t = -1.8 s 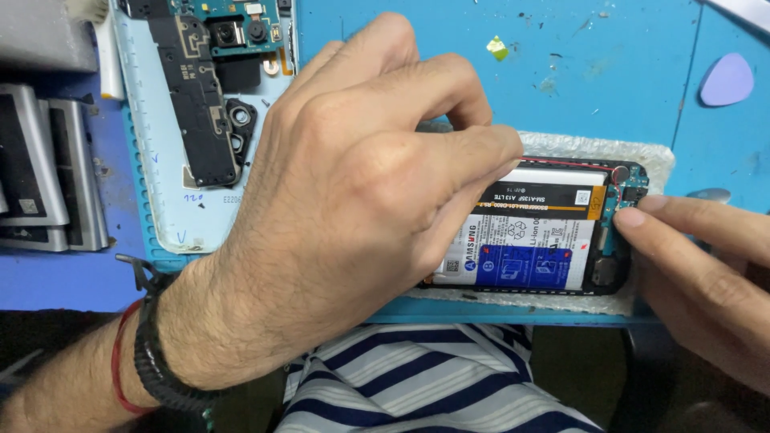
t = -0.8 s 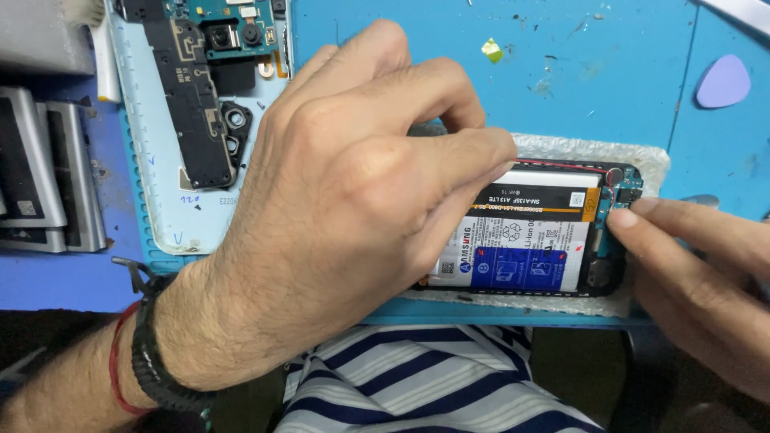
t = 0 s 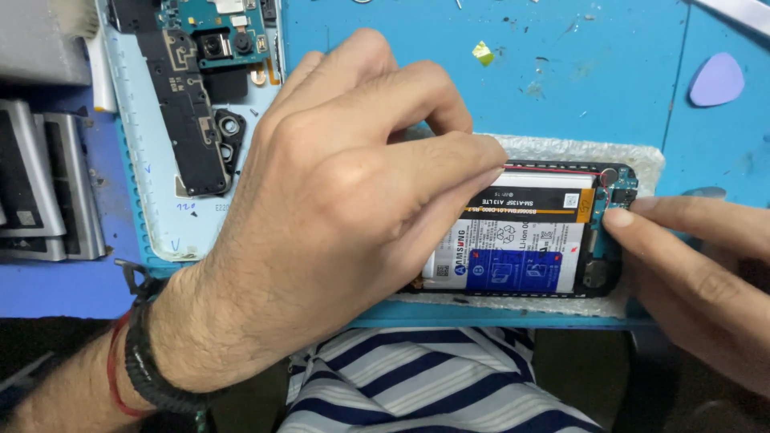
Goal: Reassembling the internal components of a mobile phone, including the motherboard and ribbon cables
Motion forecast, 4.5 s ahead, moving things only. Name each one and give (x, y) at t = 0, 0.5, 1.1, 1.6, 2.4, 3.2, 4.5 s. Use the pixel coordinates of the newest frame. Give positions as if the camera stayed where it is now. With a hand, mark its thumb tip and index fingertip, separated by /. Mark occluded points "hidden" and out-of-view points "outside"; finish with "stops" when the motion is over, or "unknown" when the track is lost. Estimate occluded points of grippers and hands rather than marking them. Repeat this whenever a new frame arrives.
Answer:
left hand: (493, 131)/(482, 164) (503, 134)/(486, 162) (496, 133)/(483, 161) (510, 136)/(481, 171) (480, 120)/(465, 173) (476, 119)/(460, 169) (490, 151)/(467, 173)
right hand: (654, 282)/(615, 215) (670, 280)/(615, 231) (637, 250)/(616, 206) (651, 269)/(615, 206) (641, 257)/(617, 196) (647, 272)/(622, 196) (618, 178)/(659, 191)

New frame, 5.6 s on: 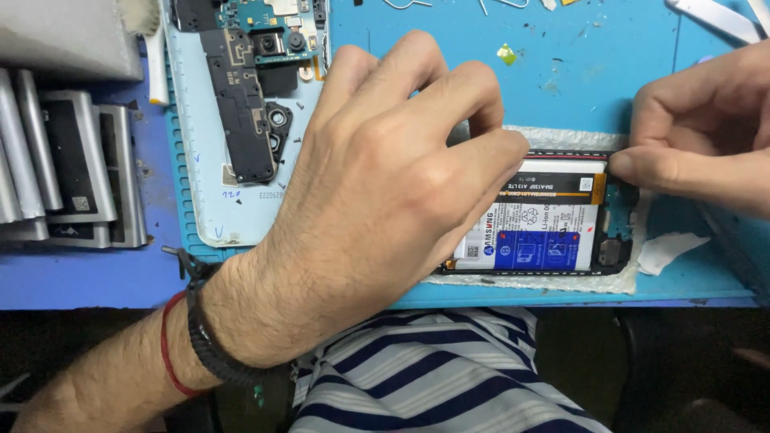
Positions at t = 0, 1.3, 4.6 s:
thin red antenna cable: (555, 155) (538, 153) (554, 214)
left hand: (508, 126)/(477, 164) (497, 129)/(458, 144) (277, 59)/outside
right hand: (606, 165)/(664, 192) (598, 152)/(584, 132) unknown

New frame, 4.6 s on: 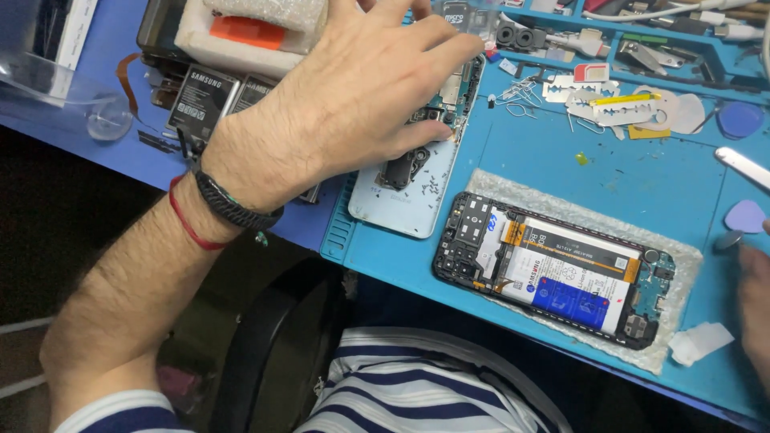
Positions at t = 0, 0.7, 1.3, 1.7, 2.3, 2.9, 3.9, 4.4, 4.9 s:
teal phone motherboard with cameras: (448, 94) (447, 96) (442, 92) (436, 87) (442, 90) (491, 138) (407, 228) (421, 237) (440, 233)
left hand: (444, 124)/(480, 34) (434, 107)/(431, 78) (428, 75)/(417, 117) (459, 97)/(465, 87) (444, 142)/(465, 114) (474, 230)/(466, 129) (412, 292)/(438, 180) (429, 306)/(465, 151) (450, 303)/(487, 152)

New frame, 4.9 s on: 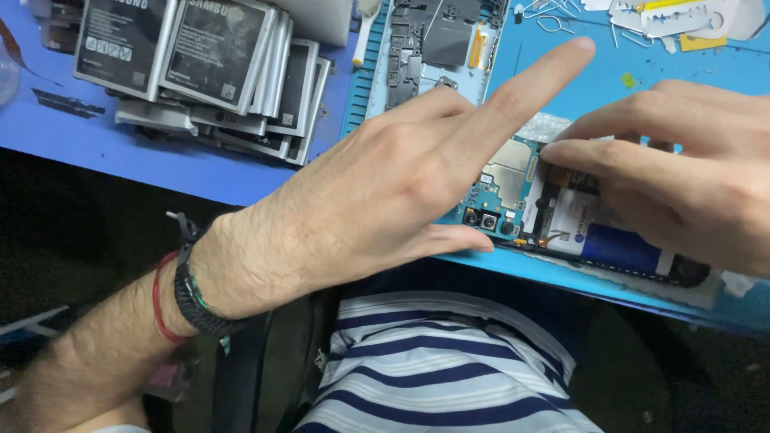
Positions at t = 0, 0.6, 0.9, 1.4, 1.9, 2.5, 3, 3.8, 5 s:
teal phone motherboard with cameras: (503, 184) (518, 192) (517, 193) (518, 195) (514, 186) (512, 191) (513, 189) stops
left hand: (482, 266)/(562, 63) (507, 279)/(581, 81) (503, 280)/(588, 69) (503, 273)/(582, 78) (499, 241)/(573, 74) (498, 201)/(533, 116) (499, 257)/(500, 245) (475, 220)/(475, 174) (479, 234)/(475, 178)
right hand: (610, 157)/(554, 146) (604, 148)/(551, 143) (599, 146)/(548, 143) (602, 141)/(533, 134) (593, 152)/(547, 141) (583, 199)/(549, 158) (590, 187)/(530, 183) (584, 193)/(535, 187) (610, 208)/(546, 172)

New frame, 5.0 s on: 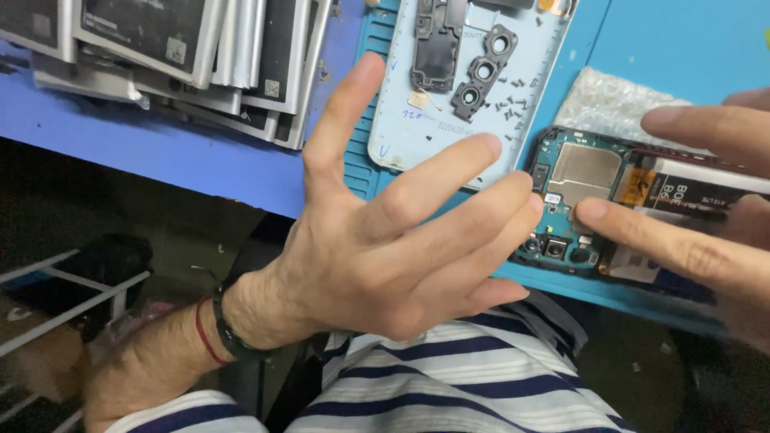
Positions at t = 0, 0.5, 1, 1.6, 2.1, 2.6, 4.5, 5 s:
left hand: (538, 298)/(529, 197) (523, 282)/(523, 202) (545, 338)/(518, 199) (550, 306)/(541, 283) (568, 271)/(561, 259) (535, 275)/(532, 275) (556, 323)/(567, 295) (535, 287)/(548, 284)
right hand: (688, 219)/(614, 172) (733, 208)/(608, 185) (730, 193)/(596, 196) (717, 181)/(615, 151) (671, 207)/(648, 133) (658, 376)/(630, 311) unknown

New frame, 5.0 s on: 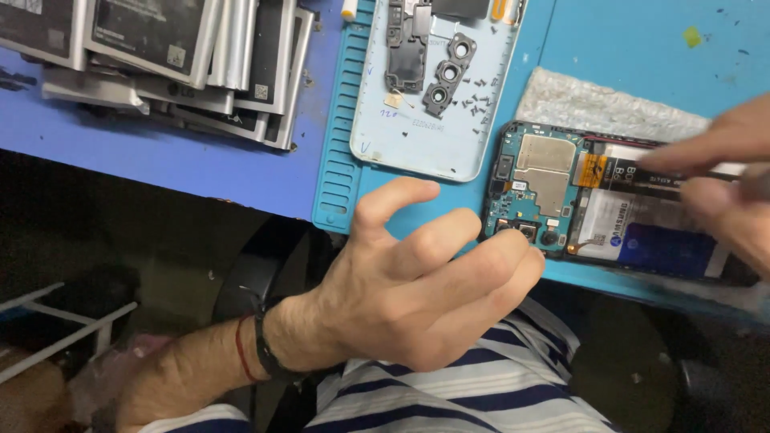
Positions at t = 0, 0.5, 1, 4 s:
precision screwdriver: hidden (644, 140) (630, 134) (712, 193)
left hand: (498, 265)/(514, 267) (492, 261)/(506, 276) (483, 267)/(509, 276) (576, 217)/(552, 217)

